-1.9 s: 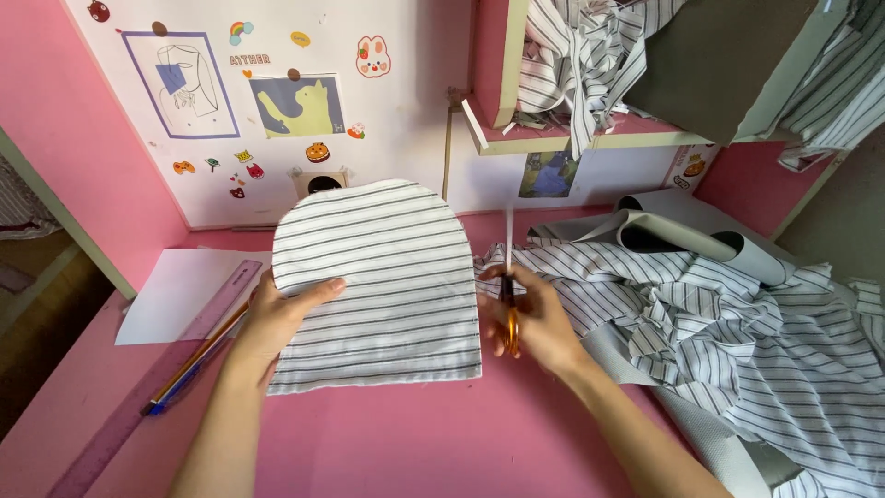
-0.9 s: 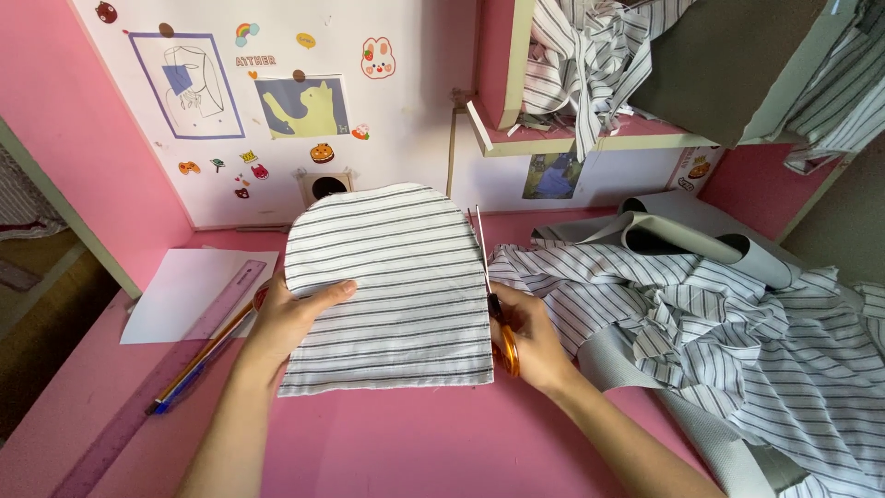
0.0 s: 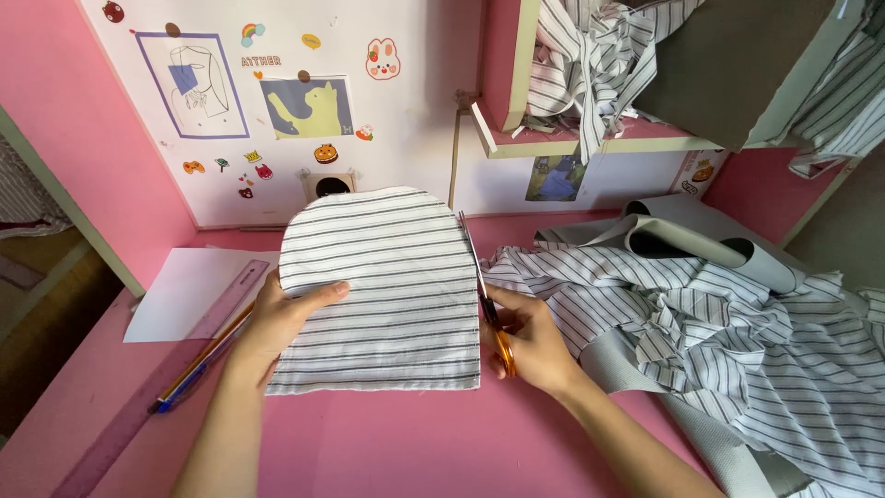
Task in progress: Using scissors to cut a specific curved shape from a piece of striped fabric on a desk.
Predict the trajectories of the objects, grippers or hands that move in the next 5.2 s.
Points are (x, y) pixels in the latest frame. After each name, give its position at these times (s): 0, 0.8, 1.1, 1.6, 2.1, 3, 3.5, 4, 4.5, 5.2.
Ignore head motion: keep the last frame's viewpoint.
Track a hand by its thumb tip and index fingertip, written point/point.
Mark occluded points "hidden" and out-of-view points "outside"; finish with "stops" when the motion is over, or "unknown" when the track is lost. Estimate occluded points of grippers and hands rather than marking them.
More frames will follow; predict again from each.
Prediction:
curved striped fabric piece: (379, 295) (370, 302) (375, 308) (374, 309) (363, 311) (373, 330) (368, 335) (388, 369) (425, 275) (380, 271)
orange-handled scissors: (485, 299) (487, 303) (486, 303) (483, 301) (480, 303) (484, 303) (484, 305) (505, 288) (562, 258) (537, 261)
left hand: (350, 303)/(343, 272) (347, 299)/(348, 266) (354, 302)/(353, 270) (353, 303)/(350, 269) (343, 311)/(343, 274) (345, 319)/(351, 285) (341, 326)/(346, 293) (348, 336)/(343, 317) (384, 309)/(384, 288) (360, 296)/(339, 253)
right hand: (471, 329)/(464, 279) (472, 327)/(463, 286) (472, 329)/(462, 285) (465, 331)/(460, 280) (469, 332)/(461, 287) (471, 333)/(458, 287) (482, 337)/(468, 295) (476, 320)/(473, 284) (506, 275)/(527, 251) (494, 283)/(506, 259)

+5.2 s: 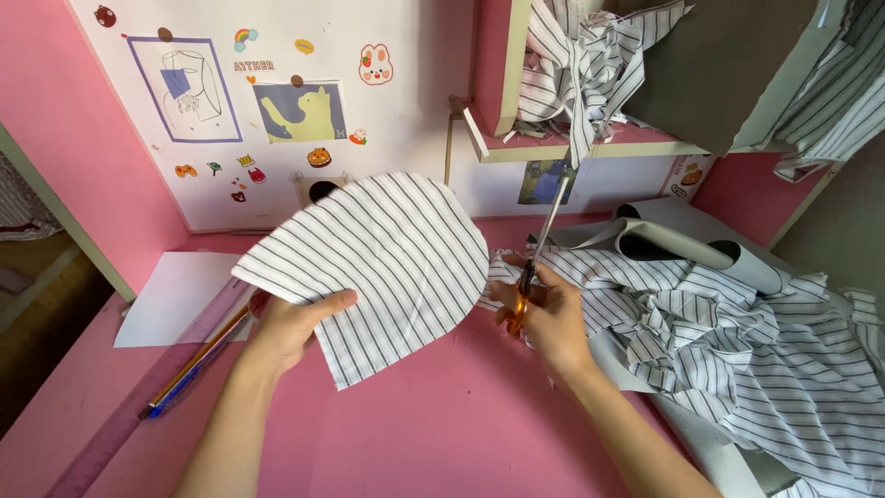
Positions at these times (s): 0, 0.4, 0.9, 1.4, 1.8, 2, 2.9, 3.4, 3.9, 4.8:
curved striped fabric piece: (376, 274) (373, 264) (368, 261) (366, 264) (355, 263) (348, 265) (352, 271) stops
orange-handled scissors: (532, 263) (494, 296) (492, 293) (489, 291) (484, 295) stops
left hand: (357, 299)/(336, 256) (355, 298)/(336, 256) (350, 294)/(331, 252) (352, 295)/(335, 258) (340, 296)/(326, 257) (329, 298)/(316, 258) (334, 302)/(318, 259) (339, 308)/(325, 264) (329, 302)/(315, 258) (337, 305)/(321, 265)
right hand: (490, 285)/(501, 262) (469, 309)/(464, 311) (468, 317)/(468, 308) (466, 316)/(464, 303) (464, 323)/(462, 298) (461, 327)/(460, 297) (467, 320)/(463, 319) (465, 319)/(465, 318) (468, 320)/(469, 328) (465, 325)/(469, 329)

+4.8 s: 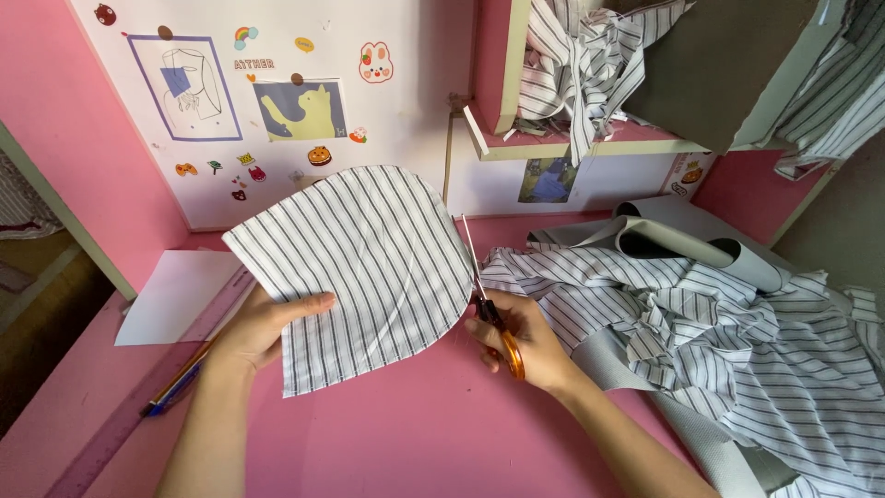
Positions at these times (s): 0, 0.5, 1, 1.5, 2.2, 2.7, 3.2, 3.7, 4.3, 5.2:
curved striped fabric piece: (355, 274) (354, 274) (354, 275) (354, 274) (353, 277) (351, 276) (355, 280) (354, 280) (380, 301) (385, 399)
orange-handled scissors: (484, 300) (484, 299) (486, 299) (484, 299) (483, 300) (482, 301) (486, 301) (483, 302) (526, 278) (492, 291)
left hand: (336, 304)/(320, 264) (335, 300)/(319, 259) (333, 303)/(318, 262) (335, 304)/(318, 260) (330, 307)/(316, 263) (327, 305)/(314, 265) (332, 305)/(318, 265) (332, 307)/(316, 262) (355, 321)/(341, 269) (385, 301)/(390, 293)
right hand: (464, 324)/(468, 328) (464, 323)/(468, 329) (464, 320)/(470, 329) (463, 322)/(465, 327) (460, 323)/(456, 309) (462, 329)/(459, 306) (461, 324)/(462, 321) (467, 330)/(462, 306) (486, 296)/(485, 290) (469, 314)/(462, 303)

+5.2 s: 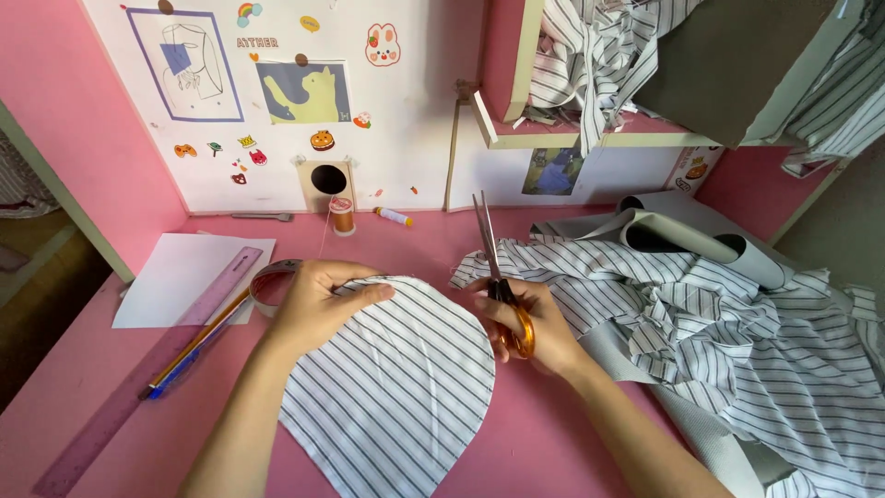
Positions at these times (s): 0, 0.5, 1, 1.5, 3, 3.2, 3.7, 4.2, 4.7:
curved striped fabric piece: (389, 387) (375, 392) (376, 395) (376, 398) (369, 412) (368, 413) (375, 402) stops
orange-handled scissors: (498, 281) (464, 334) (464, 338) stops
left hand: (391, 289)/(396, 281) (390, 296)/(392, 294) (395, 298)/(394, 299) (396, 303)/(394, 303) (398, 327)/(408, 316) (398, 329)/(409, 316) (393, 313)/(401, 301) (396, 308)/(400, 308) (398, 309)/(402, 308)
right hand: (474, 303)/(467, 293) (461, 366)/(444, 343) (464, 366)/(439, 347) (460, 365)/(439, 345) (453, 379)/(436, 353) (456, 376)/(439, 351) (452, 375)/(436, 351) (453, 373)/(432, 350) (458, 370)/(434, 350)

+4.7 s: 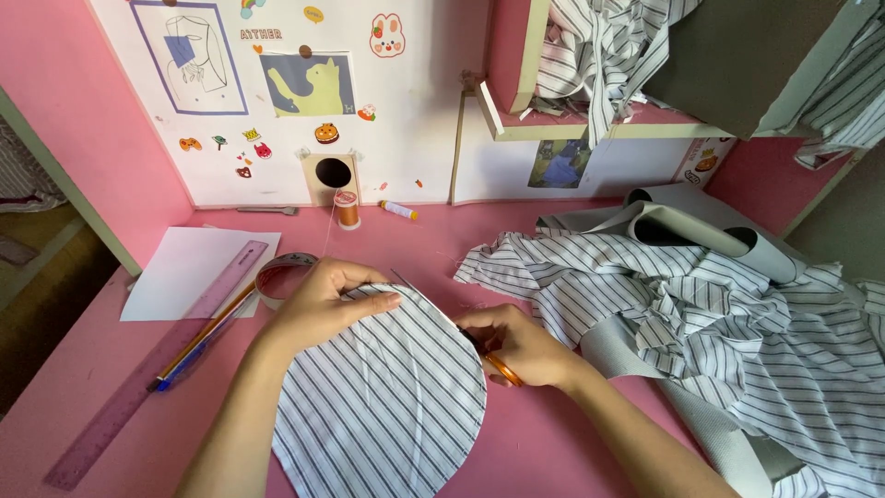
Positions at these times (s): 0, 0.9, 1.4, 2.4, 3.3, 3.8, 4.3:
curved striped fabric piece: (379, 394) (378, 404) (373, 406) (364, 412) stops
left hand: (401, 302)/(405, 302) (403, 311)/(410, 311) (405, 319)/(410, 319) (404, 332)/(401, 332) (402, 337)/(398, 338) (394, 332)/(391, 334) (393, 327)/(378, 345)

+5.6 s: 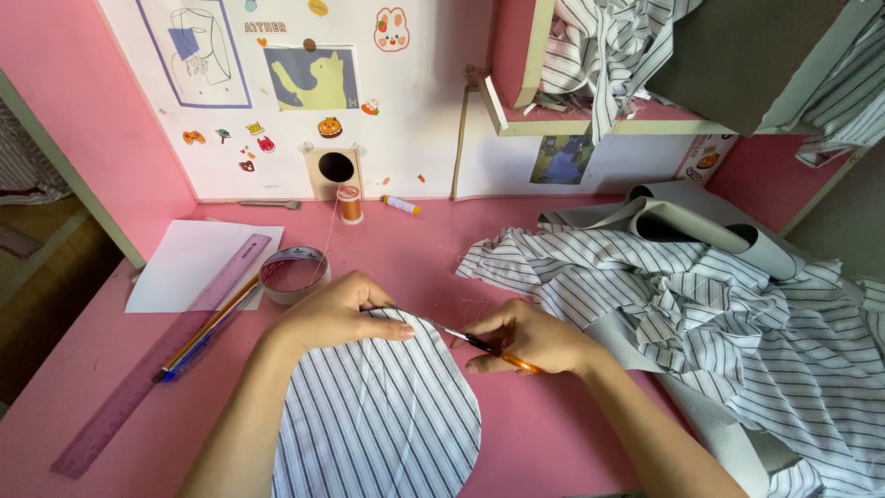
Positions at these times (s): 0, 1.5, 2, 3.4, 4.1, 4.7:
curved striped fabric piece: (373, 414) (390, 292) (385, 297) (382, 296) (375, 298) (366, 303)
orange-handled scissors: (472, 340) (509, 270) (511, 273) (505, 276) (506, 281) (506, 285)
left hand: (398, 333)/(393, 340) (363, 274)/(356, 254) (361, 274)/(353, 253) (359, 270)/(352, 253) (352, 272)/(350, 254) (346, 273)/(343, 254)
right hand: (466, 370)/(455, 346) (491, 295)/(480, 266) (492, 299)/(483, 269) (486, 300)/(479, 271) (488, 304)/(482, 274) (493, 313)/(483, 282)

